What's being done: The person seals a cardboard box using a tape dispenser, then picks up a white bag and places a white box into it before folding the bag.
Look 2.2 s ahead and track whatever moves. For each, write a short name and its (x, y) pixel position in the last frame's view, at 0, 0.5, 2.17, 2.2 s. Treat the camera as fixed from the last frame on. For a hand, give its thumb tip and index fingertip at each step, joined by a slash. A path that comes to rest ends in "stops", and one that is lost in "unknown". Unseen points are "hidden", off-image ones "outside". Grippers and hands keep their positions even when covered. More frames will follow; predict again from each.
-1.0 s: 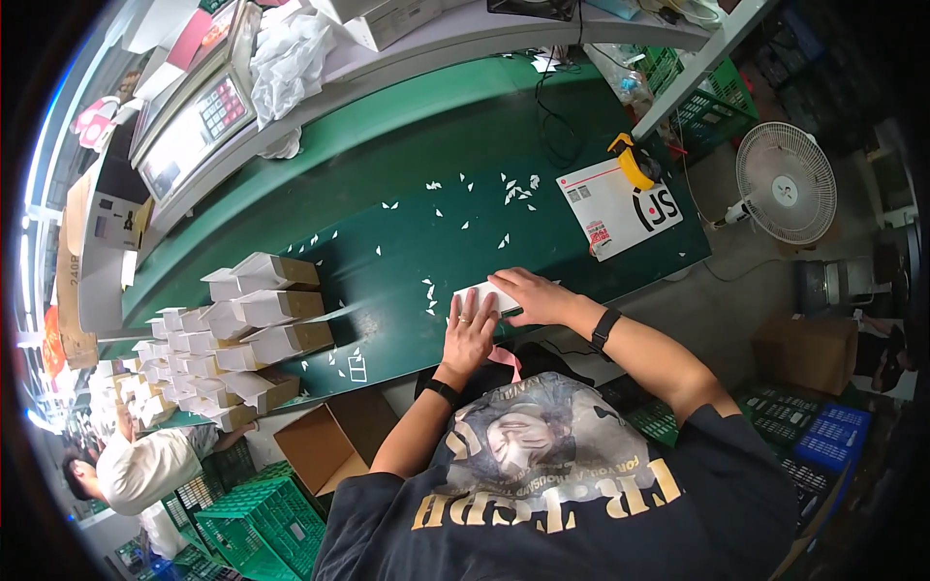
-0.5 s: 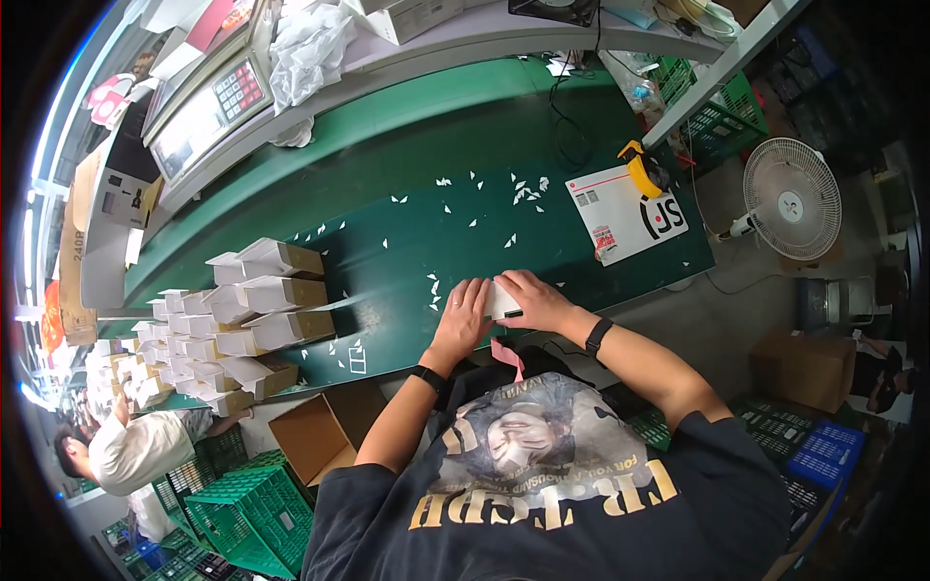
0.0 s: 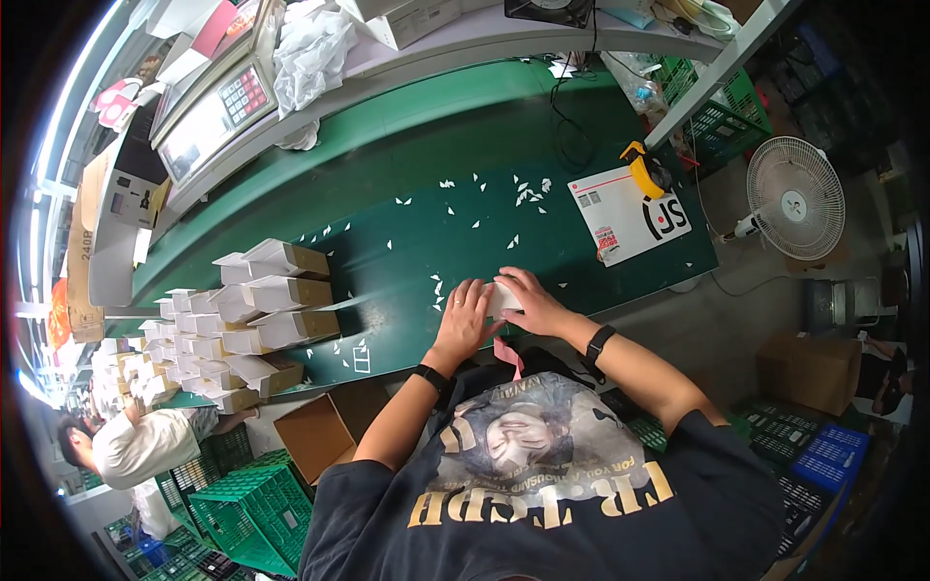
left hand: (496, 324)/(491, 284) (504, 318)/(491, 285) (485, 315)/(471, 299) (486, 315)/(471, 301)

